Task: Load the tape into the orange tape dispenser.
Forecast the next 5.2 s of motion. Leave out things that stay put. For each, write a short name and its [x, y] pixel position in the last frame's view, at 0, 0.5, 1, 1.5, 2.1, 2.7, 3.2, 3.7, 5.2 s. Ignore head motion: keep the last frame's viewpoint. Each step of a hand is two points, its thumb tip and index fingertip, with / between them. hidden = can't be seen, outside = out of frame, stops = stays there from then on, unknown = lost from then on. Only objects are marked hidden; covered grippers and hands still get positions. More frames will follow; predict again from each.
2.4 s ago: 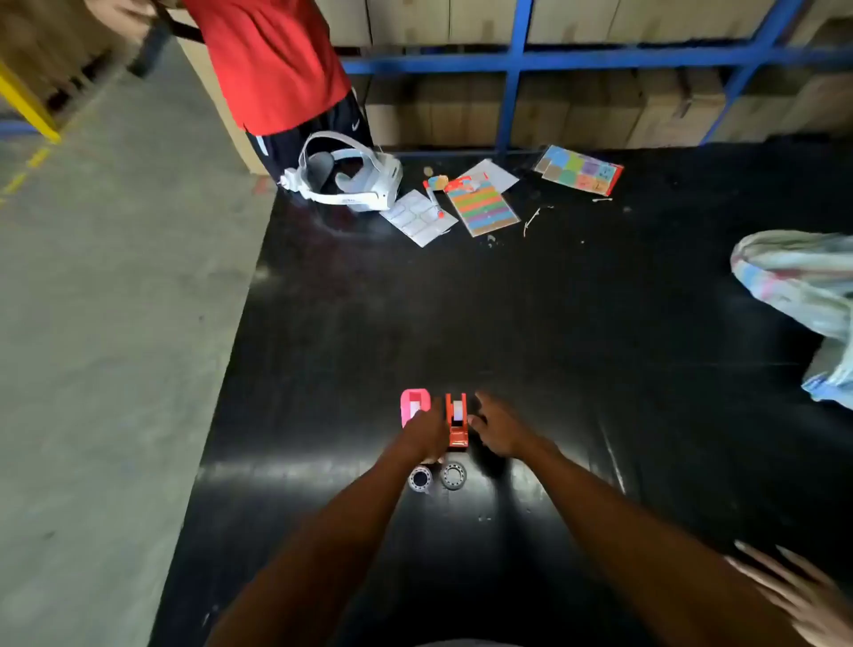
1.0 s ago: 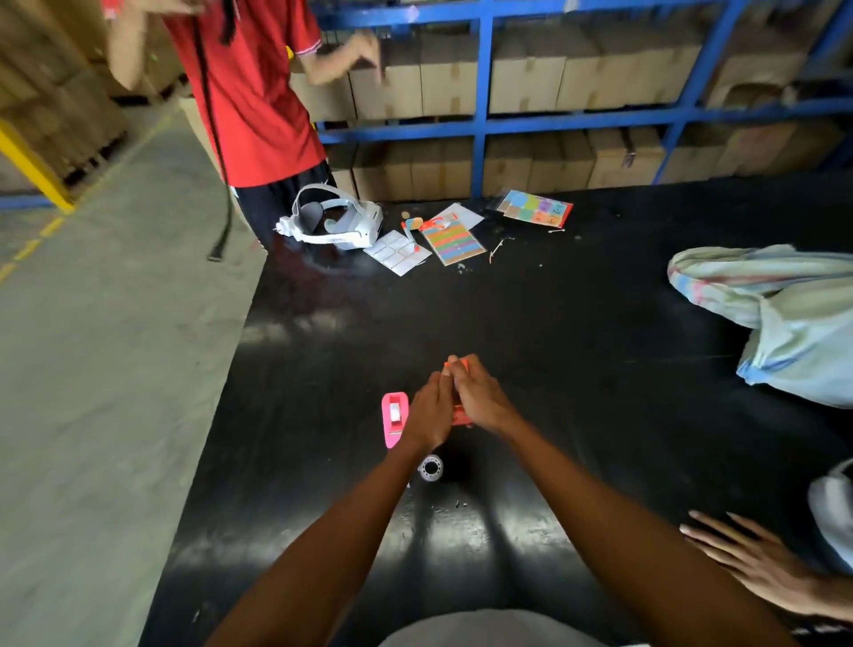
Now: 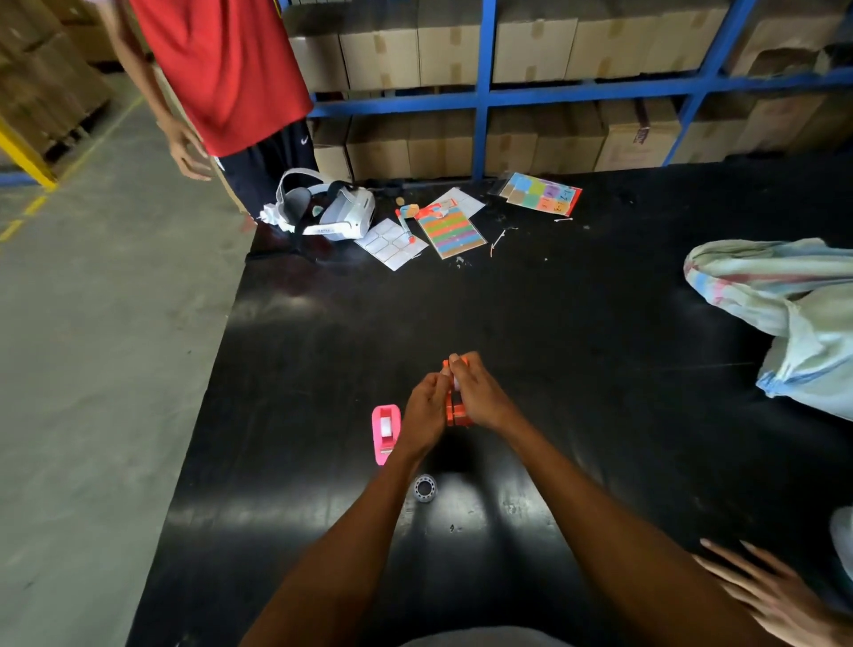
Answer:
orange tape dispenser body: [458, 398] [507, 385] [488, 399] [481, 410] [485, 421] [507, 410] [512, 401] [504, 403] [460, 448]
orange dispenser side half: [448, 395] [411, 392] [443, 424] [437, 428] [431, 439] stops
small clear tape roll: [456, 384] [504, 365] [483, 378] [475, 391] [481, 400] [467, 393] [483, 477] [482, 485] [482, 485]
small clear tape roll: [424, 488] [424, 488] [424, 488] [424, 488] [424, 488] [424, 488] [424, 488] hidden [450, 423]
left hand: [444, 376]/[461, 388] [415, 368]/[414, 388] [455, 418]/[426, 410] [456, 421]/[421, 410] [475, 393]/[484, 396] [472, 398]/[461, 388] [490, 483]/[483, 462] [454, 475]/[443, 463] [458, 448]/[453, 420]
right hand: [452, 357]/[450, 373] [499, 341]/[500, 362] [486, 361]/[477, 367] [481, 369]/[463, 377] [488, 378]/[470, 387] [514, 364]/[513, 382] [517, 373]/[513, 374] [510, 370]/[498, 378] [462, 405]/[446, 418]

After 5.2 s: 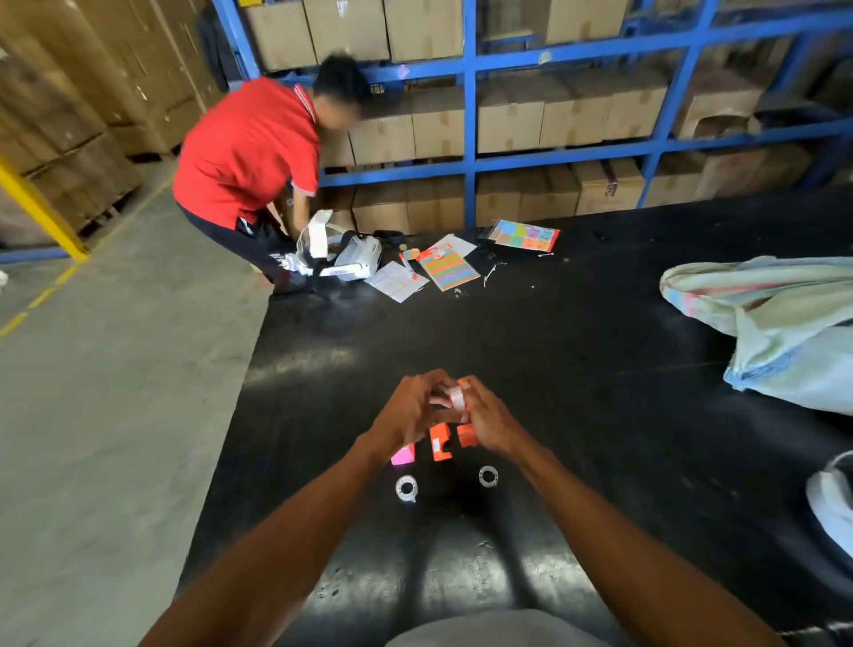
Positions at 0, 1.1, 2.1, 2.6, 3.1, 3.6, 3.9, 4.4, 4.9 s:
orange tape dispenser body: [465, 418] [475, 392] [461, 400] [449, 403] [445, 400] [436, 390] [434, 388] [431, 378] [432, 385]
orange dispenser side half: [441, 442] [438, 425] [449, 399] [439, 400] [437, 399] [427, 390] [425, 388] stops
small clear tape roll: [456, 399] [469, 375] [456, 385] [446, 386] [441, 382] [431, 373] [429, 372] stops
left hand: [463, 417]/[458, 394] [443, 424]/[432, 426] [453, 377]/[464, 394] [437, 379]/[451, 400] [434, 377]/[450, 399] [415, 367]/[440, 380] [410, 368]/[437, 402] [411, 358]/[438, 368] [413, 367]/[439, 380]
right hand: [464, 382]/[452, 395] [478, 365]/[461, 365] [464, 373]/[450, 377] [456, 371]/[439, 378] [451, 367]/[436, 375] [444, 356]/[432, 364] [440, 353]/[429, 369] [441, 344]/[426, 343] [424, 381]/[419, 352]

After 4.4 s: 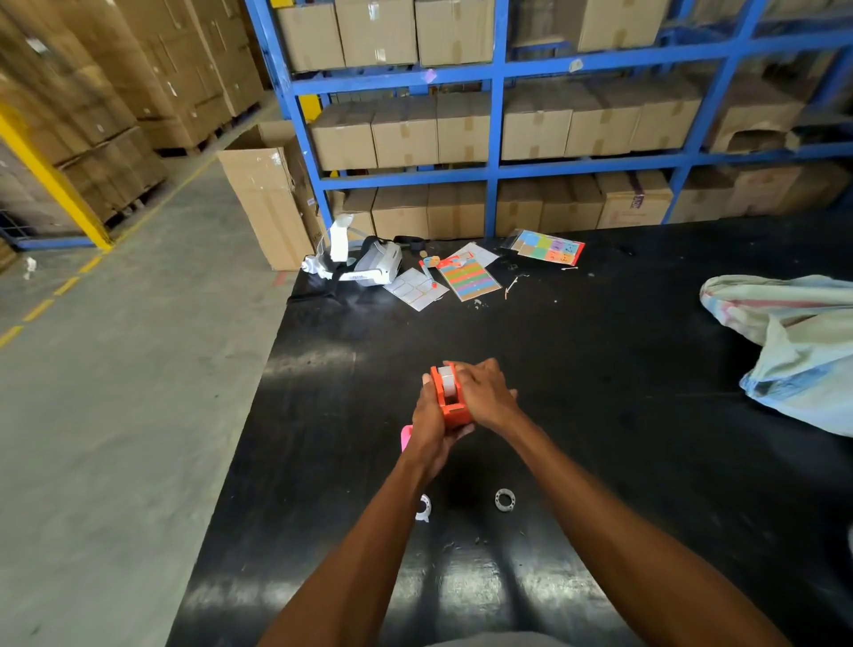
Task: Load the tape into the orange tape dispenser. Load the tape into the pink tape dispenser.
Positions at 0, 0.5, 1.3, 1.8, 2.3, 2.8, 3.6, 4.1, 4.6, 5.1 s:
orange tape dispenser body: [452, 398] [453, 404] [452, 401] [445, 394] [442, 387] [447, 388] [461, 408] [465, 425] [472, 445] [473, 449]
orange dispenser side half: [441, 396] [442, 401] [441, 398] [436, 391] [432, 385] [437, 388] [452, 406] [457, 424] [464, 445] [465, 450]
small clear tape roll: [448, 382] [451, 385] [450, 382] [444, 378] [439, 377] [443, 379] [459, 393] [464, 411] [470, 432] [471, 435]
left hand: [433, 376]/[460, 387] [434, 385]/[460, 399] [433, 378]/[459, 398] [426, 375]/[453, 389] [425, 376]/[452, 388] [428, 380]/[450, 389] [444, 387]/[465, 401] [445, 422]/[450, 418] [474, 446]/[477, 442] [467, 448]/[474, 443]
right hand: [464, 363]/[448, 360] [446, 401]/[442, 371] [449, 387]/[445, 369] [453, 372]/[451, 375] [447, 411]/[447, 407] [452, 412]/[451, 410] [476, 404]/[466, 407] [475, 417]/[467, 424] [479, 433]/[475, 445] [480, 434]/[473, 437]

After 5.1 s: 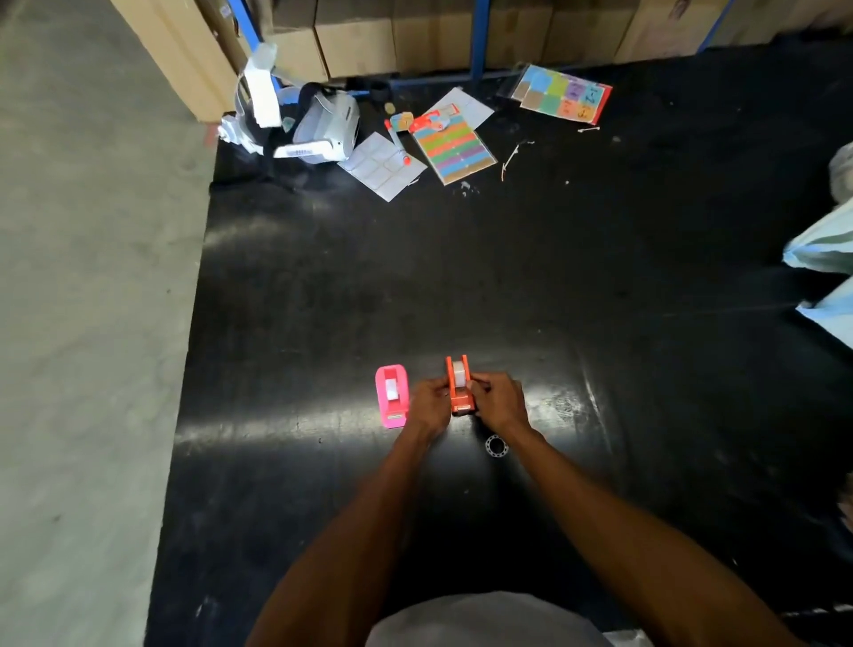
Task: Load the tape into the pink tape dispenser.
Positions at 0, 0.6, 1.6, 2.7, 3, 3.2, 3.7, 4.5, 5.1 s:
small white tape roll: [392, 390] [392, 390] [387, 389] [386, 447] [387, 449] [390, 453] [386, 451] [372, 457] [366, 481]
left hand: [455, 398]/[463, 388] [360, 425]/[356, 375] [387, 431]/[379, 366] [388, 453]/[386, 449] [387, 456]/[383, 442] [391, 459]/[386, 449] [384, 451]/[387, 449] [375, 456]/[366, 446] [373, 488]/[364, 470]
right hand: [470, 382]/[461, 382] [399, 394]/[398, 378] [385, 395]/[391, 379] [385, 456]/[397, 455] [393, 459]/[399, 460] [393, 460]/[400, 458] [383, 463]/[389, 459] [405, 453]/[401, 453] [419, 447]/[411, 448]

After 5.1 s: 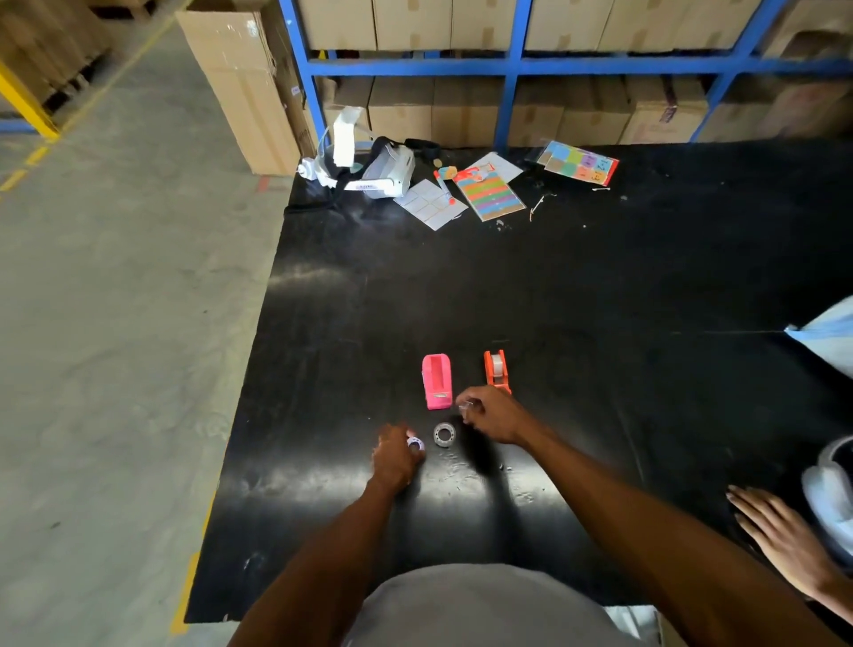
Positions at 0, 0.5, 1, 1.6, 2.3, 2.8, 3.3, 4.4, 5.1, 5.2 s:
small clear tape roll: [444, 435] [444, 435] [452, 421] [450, 424] [452, 406] [461, 392] [453, 391] [450, 380] stops
small clear tape spindle: [468, 406] [473, 394] [469, 401] [469, 407] [464, 404] [469, 394] [462, 395] [454, 384] stops
left hand: [422, 451]/[412, 439] [439, 448]/[441, 412] [462, 426]/[456, 408] [458, 439]/[445, 416] [452, 391]/[450, 400] [454, 406]/[460, 394] [444, 398]/[450, 394] [457, 385]/[449, 382] [445, 373]/[446, 375] [444, 372]/[444, 377]
right hand: [469, 410]/[461, 413] [477, 402]/[473, 394] [474, 406]/[470, 396] [474, 409]/[466, 404] [466, 409]/[471, 403] [476, 395]/[478, 395] [462, 399]/[469, 397] [459, 377]/[457, 380] stops

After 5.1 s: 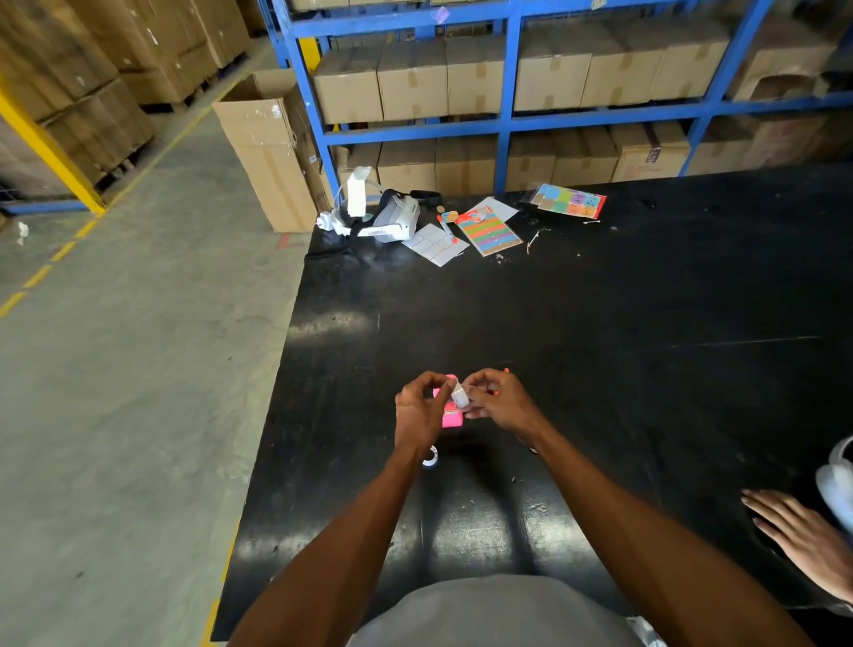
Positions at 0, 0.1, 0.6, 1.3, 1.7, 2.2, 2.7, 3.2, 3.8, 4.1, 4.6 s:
small clear tape roll: [458, 395] [458, 394] [454, 398] [455, 383] [459, 387] [449, 419] [446, 415] [449, 412] [448, 390] stops
small clear tape spindle: [462, 396] [462, 395] [459, 398] [461, 386] [463, 389] [453, 420] [450, 416] [451, 412] [449, 391] stops
left hand: [451, 382]/[452, 384] [450, 381]/[451, 386] [442, 382]/[444, 387] [461, 390]/[453, 380] [463, 393]/[459, 383] [456, 425]/[456, 418] [450, 423]/[442, 412] [452, 427]/[441, 411] [441, 407]/[432, 387] [444, 405]/[430, 375] [440, 399]/[433, 378]
right hand: [465, 390]/[466, 389] [465, 390]/[466, 388] [461, 401]/[461, 391] [464, 389]/[467, 384] [469, 391]/[470, 389] [463, 426]/[462, 425] [459, 421]/[453, 415] [453, 426]/[447, 402] [450, 396]/[447, 383] [453, 392]/[447, 380] [445, 393]/[446, 381]

